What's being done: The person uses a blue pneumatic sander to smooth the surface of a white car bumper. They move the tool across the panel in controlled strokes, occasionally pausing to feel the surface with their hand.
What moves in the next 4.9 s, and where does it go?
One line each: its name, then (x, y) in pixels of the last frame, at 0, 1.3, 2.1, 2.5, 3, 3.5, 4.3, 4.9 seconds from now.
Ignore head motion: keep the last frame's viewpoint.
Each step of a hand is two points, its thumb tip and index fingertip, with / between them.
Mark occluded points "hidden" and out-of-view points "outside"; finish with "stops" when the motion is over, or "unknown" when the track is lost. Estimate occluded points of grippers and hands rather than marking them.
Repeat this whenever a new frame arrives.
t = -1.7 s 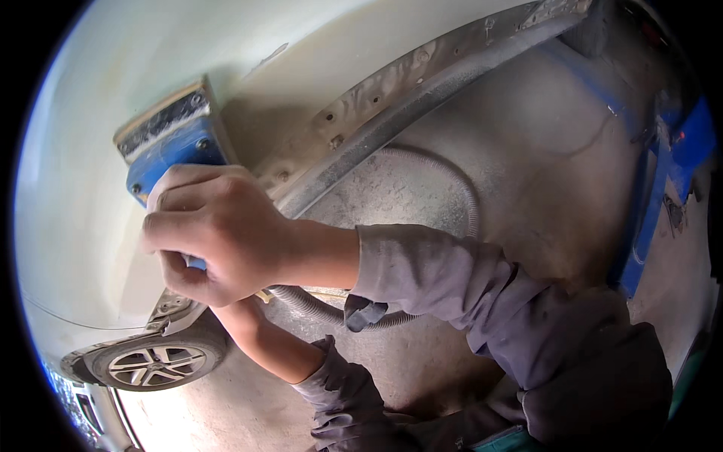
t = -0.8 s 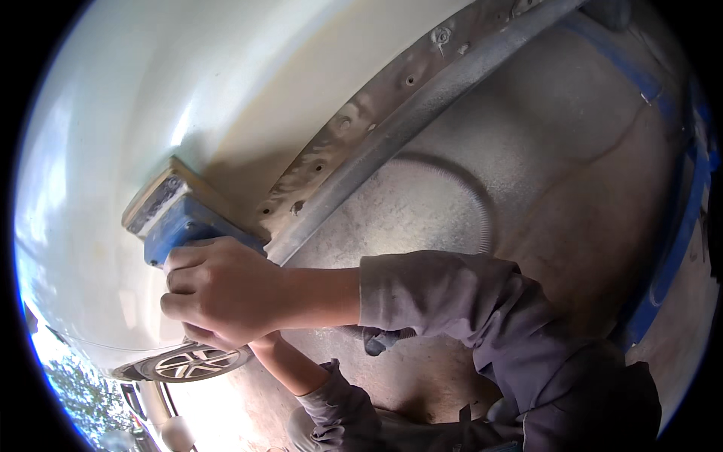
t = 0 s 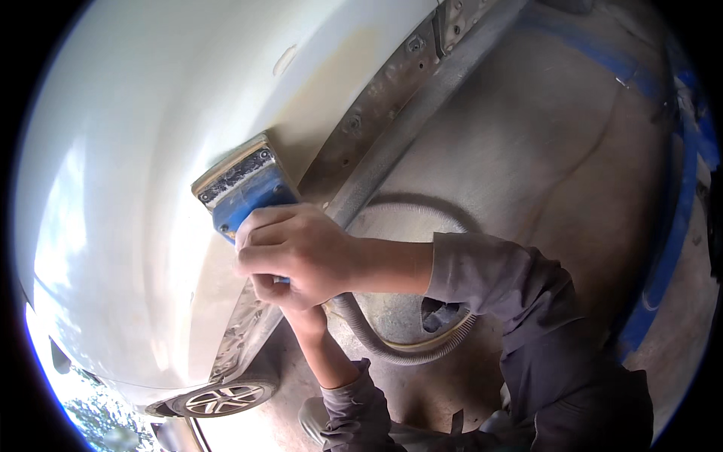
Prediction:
blue pneumatic sander with attached hoses: (251, 203) (410, 71) (538, 53) (495, 27) (358, 86) (358, 365) (382, 369) (376, 373)
left hand: (298, 274)/(276, 248) (464, 146)/(399, 141) (363, 118)/(334, 71) (336, 179)/(301, 138) (271, 285)/(227, 270) (224, 357)/(191, 371) (239, 321)/(192, 334) (226, 343)/(200, 366)
right hand: (253, 275)/(254, 271) (432, 50)/(464, 33) (618, 57)/(590, 43) (554, 34)/(521, 27) (387, 102)/(371, 84) (358, 342)/(353, 351) (389, 381)/(380, 355) (384, 384)/(372, 362)

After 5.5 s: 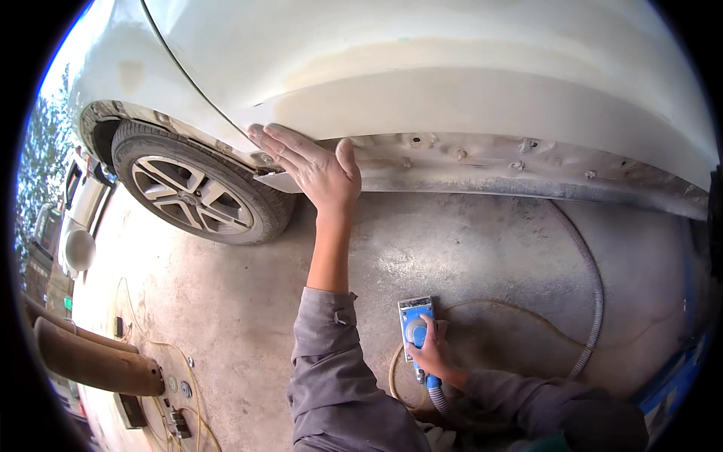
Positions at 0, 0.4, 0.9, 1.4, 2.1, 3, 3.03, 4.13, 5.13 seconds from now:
blue pneumatic sander with attached hoses: (418, 329) (419, 329) (417, 330) (424, 335) (416, 328) (437, 320) (452, 317) (651, 273) (622, 285)
left hand: (343, 136)/(259, 129) (406, 98)/(294, 103) (381, 123)/(281, 115) (477, 126)/(371, 91) (485, 137)/(394, 80) (414, 137)/(434, 87) (400, 133)/(419, 81) (630, 179)/(654, 152) (589, 159)/(627, 134)
right hand: (410, 345)/(426, 316) (410, 345)/(426, 315) (411, 345)/(426, 316) (410, 346)/(426, 316) (407, 346)/(423, 317) (460, 316)/(450, 297) (479, 309)/(460, 291) (657, 278)/(653, 258) (628, 322)/(631, 289)

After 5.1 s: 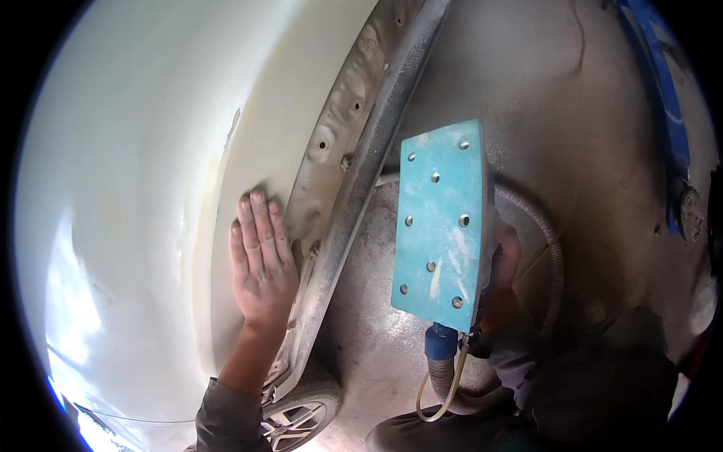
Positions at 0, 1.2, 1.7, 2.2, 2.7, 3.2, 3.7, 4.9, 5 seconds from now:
blue pneumatic sander with attached hoses: (443, 226) (399, 294) (305, 300) (249, 252) (262, 237) (238, 315) (250, 366) (273, 373) (272, 380)
right hand: (498, 221)/(459, 206) (436, 307)/(418, 278) (323, 321)/(342, 273) (259, 256)/(248, 225) (265, 246)/(289, 217) (249, 333)/(261, 313) (257, 379)/(270, 361) (266, 406)/(259, 401) (266, 412)/(256, 409)

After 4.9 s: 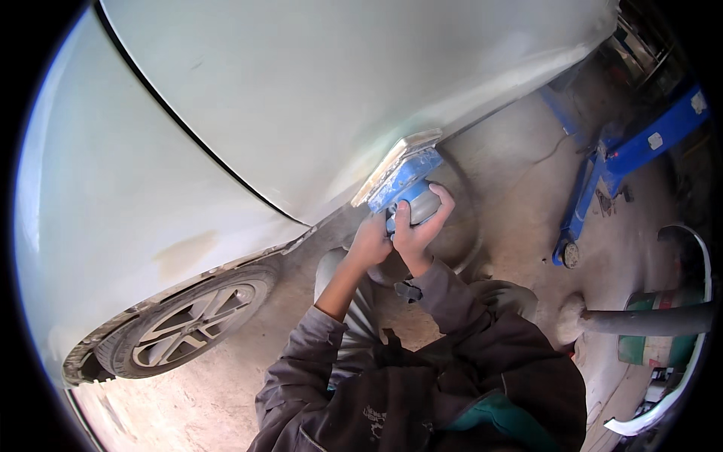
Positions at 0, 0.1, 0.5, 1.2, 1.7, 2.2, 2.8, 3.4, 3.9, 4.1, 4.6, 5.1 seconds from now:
blue pneumatic sander with attached hoses: (402, 181) (388, 189) (391, 184) (346, 201) (333, 204) (343, 192) (408, 163) (411, 180) (395, 181) (383, 184) (386, 169) (333, 203)
left hand: (397, 230)/(392, 216) (392, 238)/(389, 222) (394, 233)/(392, 222) (371, 234)/(369, 218) (327, 230)/(349, 222) (325, 222)/(331, 209) (404, 224)/(390, 197) (406, 240)/(392, 206) (398, 240)/(386, 206) (393, 240)/(385, 211) (392, 208)/(387, 202) (376, 230)/(352, 213)
right hand: (397, 206)/(429, 187) (384, 217)/(417, 195) (382, 211)/(415, 192) (351, 228)/(386, 210) (342, 234)/(377, 214) (361, 221)/(398, 201) (411, 182)/(440, 169) (422, 188)/(438, 178) (399, 200)/(420, 185) (384, 208)/(415, 190) (394, 196)/(428, 175) (337, 242)/(369, 212)

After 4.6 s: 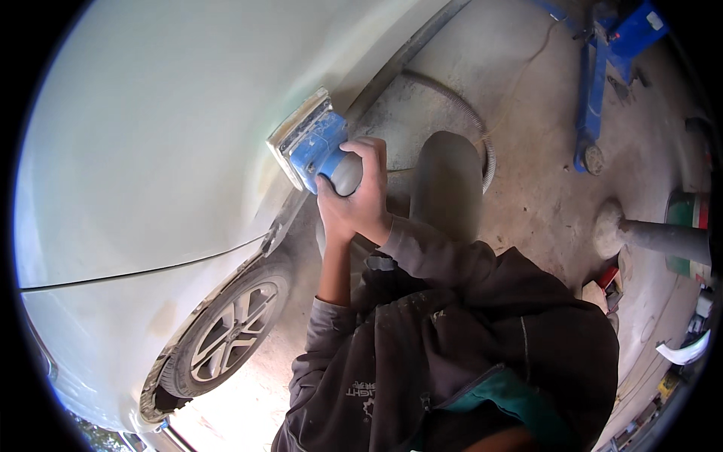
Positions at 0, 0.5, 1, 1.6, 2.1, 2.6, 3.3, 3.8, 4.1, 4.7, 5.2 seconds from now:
blue pneumatic sander with attached hoses: (315, 147) (273, 207) (352, 109) (335, 153) (317, 163) (371, 107) (312, 170) (397, 82) (381, 100) (338, 149) (329, 169)
left hand: (345, 179)/(344, 170) (330, 211)/(310, 197) (383, 151)/(370, 146) (358, 200)/(342, 184) (349, 204)/(328, 191) (396, 159)/(372, 142) (362, 196)/(347, 185) (424, 128)/(401, 129) (410, 148)/(385, 139) (367, 193)/(348, 173) (360, 204)/(353, 203)
right hand: (323, 178)/(345, 145) (287, 244)/(296, 211) (356, 128)/(382, 103) (332, 177)/(357, 144) (320, 193)/(340, 160) (368, 120)/(395, 96) (317, 204)/(332, 167) (400, 81)/(419, 66) (385, 104)/(405, 82) (333, 180)/(349, 144) (328, 197)/(343, 162)

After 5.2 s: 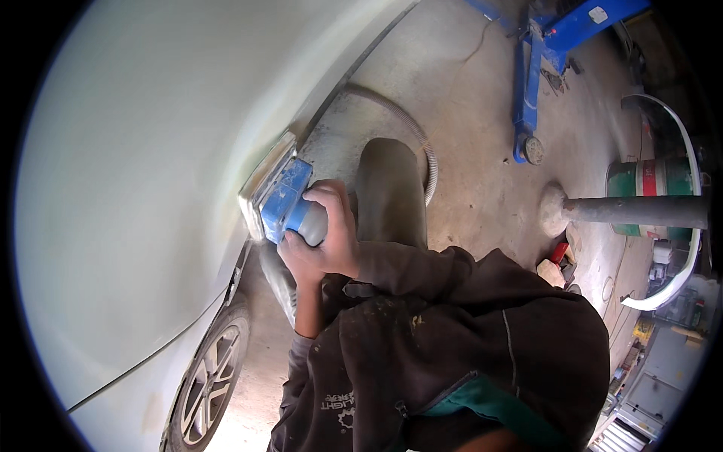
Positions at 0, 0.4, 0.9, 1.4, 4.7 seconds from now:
blue pneumatic sander with attached hoses: (282, 199) (336, 123) (329, 138) (263, 216) (281, 183)
left hand: (317, 230)/(308, 230) (363, 164)/(345, 161) (354, 178)/(326, 165) (299, 243)/(292, 234) (325, 205)/(301, 200)
right hand: (291, 233)/(307, 193) (347, 134)/(361, 112) (343, 147)/(354, 126) (279, 253)/(293, 218) (303, 237)/(293, 223)

